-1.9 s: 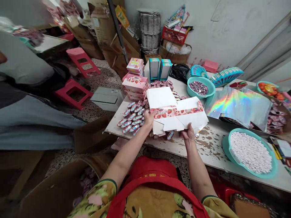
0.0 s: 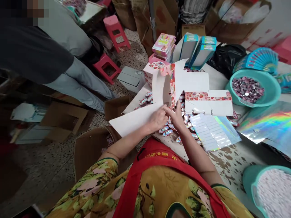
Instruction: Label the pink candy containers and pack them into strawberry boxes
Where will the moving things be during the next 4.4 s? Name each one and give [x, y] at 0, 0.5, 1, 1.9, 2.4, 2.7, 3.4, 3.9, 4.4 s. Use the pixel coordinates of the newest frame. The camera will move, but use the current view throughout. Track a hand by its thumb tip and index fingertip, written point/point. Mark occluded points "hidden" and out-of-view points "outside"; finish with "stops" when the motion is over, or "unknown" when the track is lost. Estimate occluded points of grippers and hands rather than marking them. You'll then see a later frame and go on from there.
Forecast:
pink strawberry box: [161, 97] [161, 96] [157, 116] [171, 104] [157, 114] [161, 111] [157, 113] [158, 115] [158, 115]
left hand: [166, 115]/[169, 111] [155, 106]/[148, 89] [150, 115]/[156, 110] [153, 90]/[156, 86] [170, 92]/[171, 90] [172, 97]/[176, 94] [143, 114]/[144, 117] [153, 113]/[148, 107] [148, 113]/[147, 112]
right hand: [167, 108]/[177, 96] [159, 106]/[169, 94] [173, 127]/[175, 124] [204, 137]/[213, 124] [156, 125]/[159, 120] [159, 115]/[164, 118] [158, 114]/[163, 116] [158, 113]/[159, 113] [163, 109]/[162, 99]

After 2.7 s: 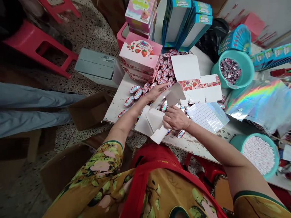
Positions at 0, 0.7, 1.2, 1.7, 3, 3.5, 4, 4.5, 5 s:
pink strawberry box: [159, 114] [153, 119] [155, 120] [155, 120] [154, 120] [157, 123] [155, 123] [153, 123] [156, 128]
left hand: [169, 94]/[171, 87] [138, 125]/[141, 127] [148, 117]/[140, 111] [141, 117]/[139, 116] [138, 115]/[134, 113] [156, 125]/[153, 115] [152, 123]/[144, 111] [151, 122]/[144, 110] [153, 122]/[149, 116]
right hand: [161, 122]/[167, 123] [155, 116]/[160, 116] [155, 115]/[155, 114] [163, 112]/[155, 97] [162, 115]/[153, 104] [158, 113]/[156, 105] [159, 123]/[158, 120] [153, 131]/[151, 123] [164, 120]/[164, 112]

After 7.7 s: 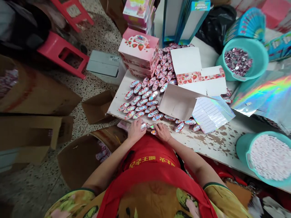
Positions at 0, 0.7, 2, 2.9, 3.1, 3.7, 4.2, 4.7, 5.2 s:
pink strawberry box: [179, 103] [179, 103] [179, 103] [179, 103] [179, 103] [179, 103] [179, 103] [178, 97] [176, 100]
handful of pink candy containers: [144, 127] [174, 95] [171, 91] stops
handful of pink candy containers: [154, 130] [193, 114] [184, 96] stops
handful of pink candy containers: hidden hidden [137, 115] [174, 107] [169, 102] stops
handful of pink candy containers: hidden hidden [153, 114] [160, 131] [180, 122] [179, 107] [181, 107] stops
left hand: [145, 127]/[142, 118] [176, 108]/[178, 106] [140, 118]/[134, 111] [173, 111]/[178, 101] [170, 108]/[176, 101] [166, 107]/[172, 99] [176, 112]/[180, 100] [165, 91]/[163, 82] [182, 109]/[181, 94]
right hand: [156, 132]/[155, 124] [183, 118]/[191, 104] [157, 115]/[154, 110] [159, 137]/[158, 125] [173, 129]/[177, 116] [178, 111]/[179, 100] [185, 109]/[196, 97] [192, 97]/[192, 91] [194, 100]/[194, 96]

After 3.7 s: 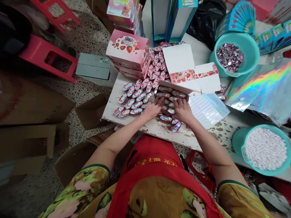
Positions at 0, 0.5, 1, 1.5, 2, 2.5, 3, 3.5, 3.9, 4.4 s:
pink strawberry box: [171, 100] [171, 100] [170, 99] [169, 102] [169, 100] [168, 99] [167, 99] [165, 108] [167, 106] [170, 107]
left hand: [160, 109]/[165, 101] [170, 114]/[173, 101] [157, 93]/[155, 84] [175, 110]/[173, 95] [174, 101]/[183, 100] [157, 97]/[157, 89] [155, 91]/[156, 88] [157, 101]/[161, 96] [163, 121]/[168, 104] [168, 118]/[174, 106]
right hand: [172, 112]/[172, 101] [178, 110]/[189, 97] [185, 97]/[185, 90] [187, 100]/[187, 95] [170, 118]/[179, 110] [172, 103]/[179, 94] [180, 101]/[183, 93] unknown

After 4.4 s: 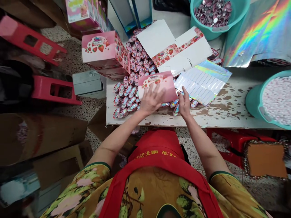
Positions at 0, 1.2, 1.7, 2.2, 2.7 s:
left hand: [162, 101]/[163, 87] [157, 100]/[154, 88] [146, 100]/[145, 99] [148, 100]/[147, 99] [161, 97]/[163, 86]
right hand: [177, 97]/[183, 85] [171, 96]/[170, 90] stops

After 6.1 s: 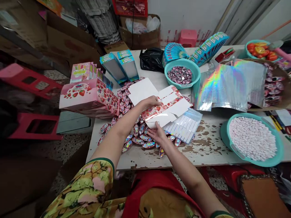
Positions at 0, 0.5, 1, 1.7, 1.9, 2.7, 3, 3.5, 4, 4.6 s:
pink strawberry box: [156, 108] [145, 120] [136, 125] [146, 136] [150, 136] [142, 134] [138, 133] [132, 134] [154, 136] [158, 132]
left hand: [162, 105]/[158, 103] [165, 129]/[163, 128] [143, 145]/[137, 139] [150, 139]/[147, 128] [150, 131]/[149, 120] unknown
right hand: [156, 122]/[154, 125] [165, 123]/[169, 118] [150, 117]/[152, 116] [171, 143]/[169, 139] unknown

